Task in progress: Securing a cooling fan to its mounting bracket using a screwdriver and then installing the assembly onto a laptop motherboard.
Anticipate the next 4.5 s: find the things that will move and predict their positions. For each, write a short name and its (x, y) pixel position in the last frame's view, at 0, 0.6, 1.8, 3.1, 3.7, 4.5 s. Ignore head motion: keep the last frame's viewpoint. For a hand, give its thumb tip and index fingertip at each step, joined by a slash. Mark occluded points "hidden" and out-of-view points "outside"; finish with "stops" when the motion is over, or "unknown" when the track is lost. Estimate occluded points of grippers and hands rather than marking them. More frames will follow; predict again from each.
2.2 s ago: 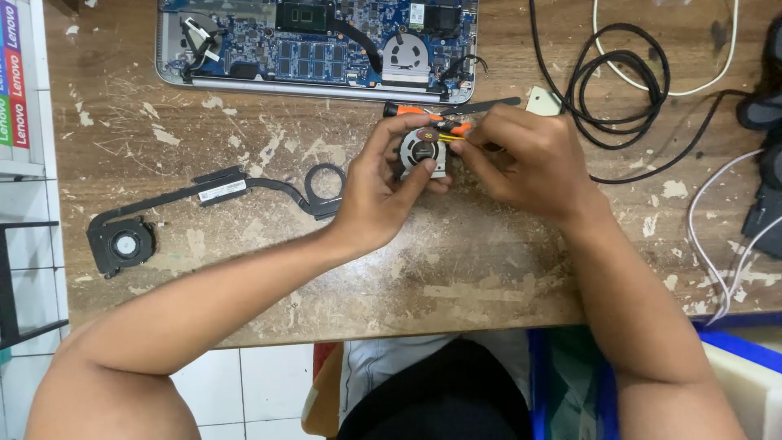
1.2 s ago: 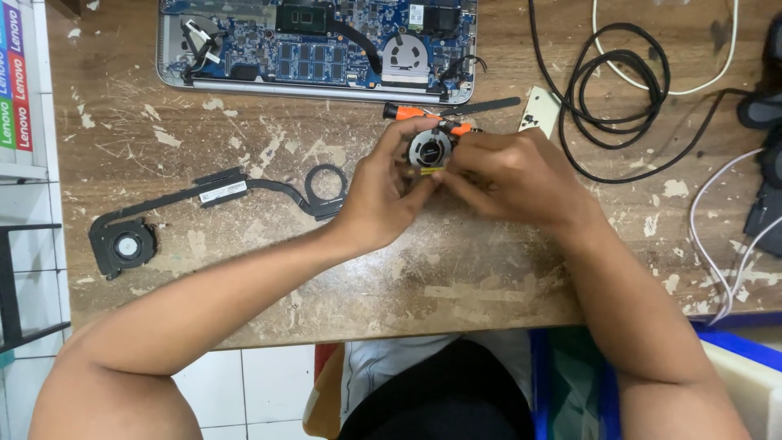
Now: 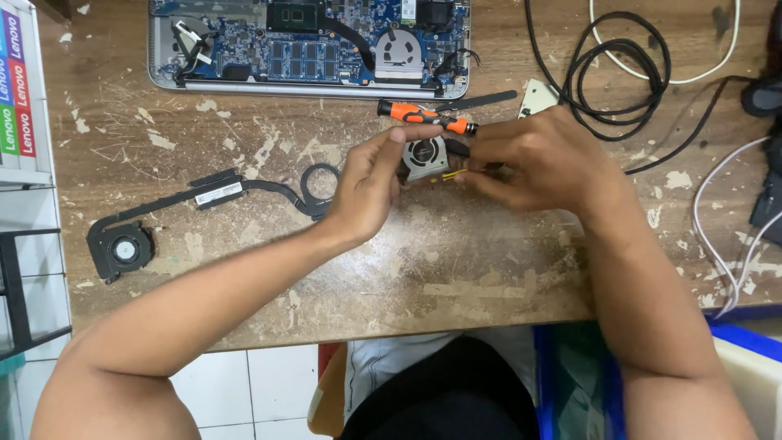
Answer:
yellow toothbrush: (456, 174) (456, 173) (449, 146) (469, 135) (459, 151) (448, 145)
left hand: (389, 131)/(436, 131) (395, 127)/(442, 128) (413, 146)/(446, 129) (431, 173)/(439, 130) stops
right hand: (460, 176)/(483, 178) (464, 174)/(483, 177) (456, 148)/(469, 156) (472, 137)/(494, 142) (458, 156)/(478, 155) (454, 145)/(466, 156)

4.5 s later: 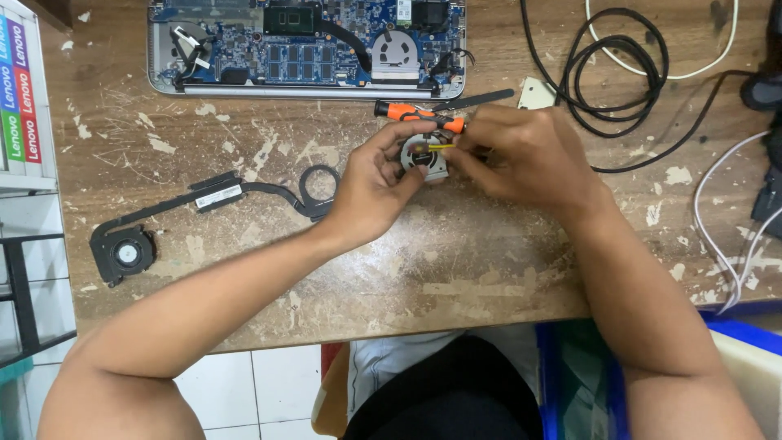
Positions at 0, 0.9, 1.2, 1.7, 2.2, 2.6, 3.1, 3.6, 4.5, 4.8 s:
small silver and black cooling fan: (423, 156) (425, 159) (426, 161) (426, 155) (425, 156) (426, 158) (427, 161) (420, 160) (415, 184) (401, 170)
yellow toothbrush: (445, 147) (451, 136) (446, 140) (437, 163) (457, 167) (467, 138) (458, 155) (503, 196) (459, 241) (459, 241)
left hand: (428, 171)/(440, 122) (429, 171)/(439, 121) (425, 175)/(437, 124) (434, 186)/(439, 127) (417, 189)/(435, 124) (414, 186)/(433, 122) (412, 186)/(435, 128) (412, 178)/(419, 120) (395, 179)/(404, 190) (381, 210)/(400, 162)
right hand: (451, 146)/(463, 157) (455, 140)/(470, 148) (455, 145)/(467, 150) (449, 166)/(460, 172) (463, 171)/(477, 174) (474, 138)/(486, 147) (459, 158)/(473, 164) (483, 159)/(475, 145) (431, 210)/(414, 158) (411, 182)/(401, 141)

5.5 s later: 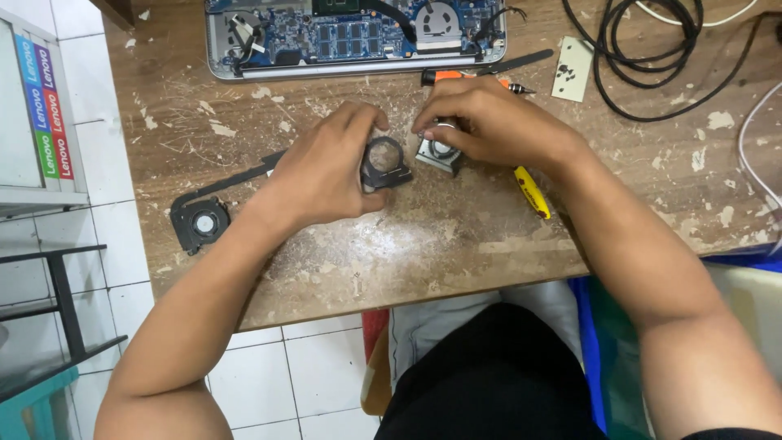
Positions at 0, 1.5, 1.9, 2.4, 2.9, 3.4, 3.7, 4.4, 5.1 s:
small silver and black cooling fan: (440, 148) (427, 160) (426, 160) (426, 160) (424, 148) (442, 113) (444, 118) (418, 147) (415, 137)
black heat pipe with fan bracket: (276, 161) (317, 152) (316, 154) (315, 157) (302, 163) (317, 167) (354, 162) (353, 226) (358, 225)
left hand: (392, 207)/(380, 126) (423, 206)/(420, 142) (422, 205)/(422, 138) (419, 200)/(420, 138) (428, 192)/(411, 128) (414, 162)/(412, 107) (405, 150)/(407, 119) (420, 168)/(425, 130) (417, 158)/(419, 122)
right hand: (426, 137)/(413, 132) (446, 142)/(428, 131) (442, 175)/(419, 136) (438, 175)/(422, 135) (432, 144)/(419, 111) (446, 101)/(455, 64) (447, 104)/(455, 66) (417, 135)/(420, 103) (430, 132)/(426, 105)

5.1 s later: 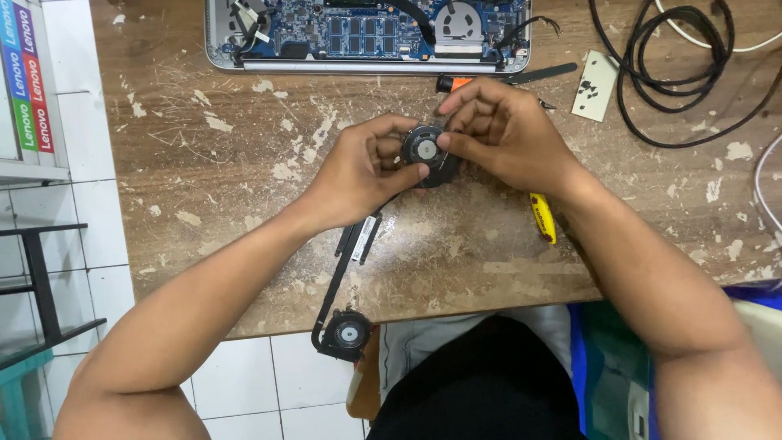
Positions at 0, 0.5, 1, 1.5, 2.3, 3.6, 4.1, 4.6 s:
small silver and black cooling fan: (426, 149) (426, 148) (425, 157) (417, 155) (418, 166) (407, 134) stops
orange and black screwdriver: (467, 84) (467, 84) (467, 84) (486, 81) (498, 78) (508, 76) (499, 83) (501, 84)
left hand: (427, 172)/(431, 133) (427, 170)/(433, 126) (425, 177)/(435, 139) (425, 180)/(428, 149) (424, 193)/(425, 153) (415, 154)/(425, 145) (418, 149)/(425, 144) (419, 155)/(422, 150)
right hand: (443, 145)/(441, 116) (441, 161)/(435, 132) (439, 167)/(438, 153) (457, 120)/(471, 99) (489, 89)/(502, 77) (508, 87)/(521, 68) (498, 92)/(507, 70) (496, 98)/(509, 73)

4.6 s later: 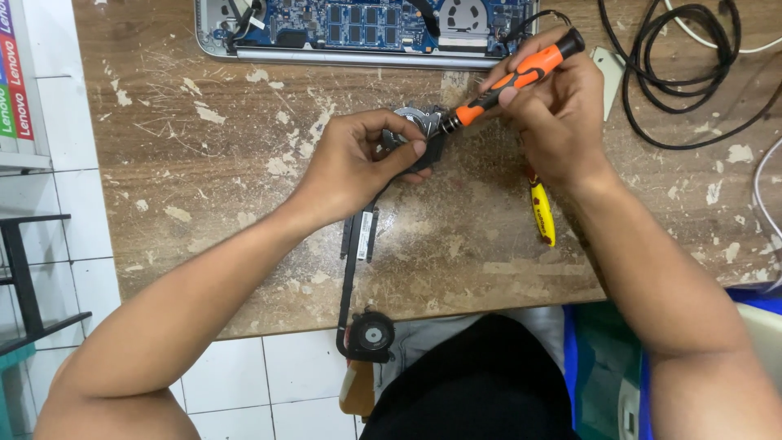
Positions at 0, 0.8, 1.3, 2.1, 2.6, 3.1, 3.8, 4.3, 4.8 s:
small silver and black cooling fan: (411, 128) (412, 137) (413, 137) (417, 148) (421, 155) stops
black heat pipe with fan bracket: (360, 235) (362, 241) (362, 241) (364, 247) (369, 251) stops
orange and black screwdriver: (516, 81) (514, 99) (512, 95) (537, 79) (498, 118) (483, 123) (464, 127) (452, 136) (459, 132)
left hand: (423, 152)/(425, 147) (420, 161)/(426, 161) (420, 162)/(428, 159) (425, 173)/(423, 142) (432, 178)/(428, 146) (424, 174)/(434, 148) stops
right hand: (502, 94)/(518, 69) (492, 107)/(506, 88) (489, 107)/(504, 84) (518, 81)/(594, 23) (482, 135)/(543, 74) (468, 136)/(534, 85) (452, 140)/(502, 108) (451, 144)/(493, 121) (455, 141)/(500, 116)

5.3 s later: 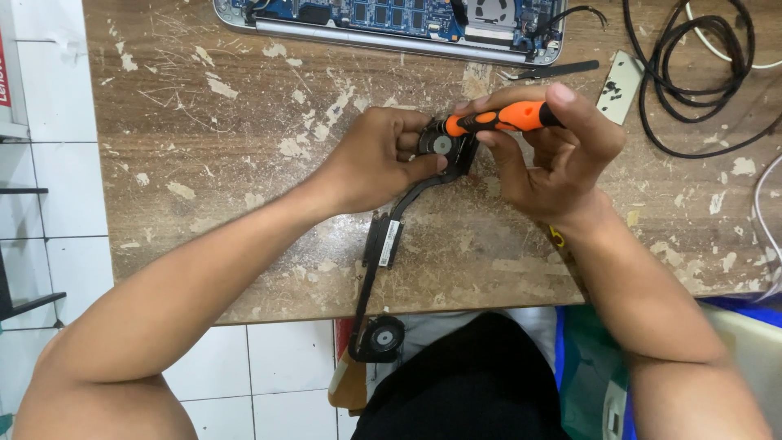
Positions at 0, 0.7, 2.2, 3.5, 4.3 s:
orange and black screwdriver: (501, 120) (570, 64) (549, 86) (539, 95) (540, 93)
left hand: (446, 167)/(456, 137) (444, 162)/(455, 142) (442, 150)/(448, 147) stops
right hand: (488, 132)/(552, 103) (549, 74)/(646, 21) (523, 103)/(613, 32) (502, 115)/(608, 55) (498, 126)/(606, 57)

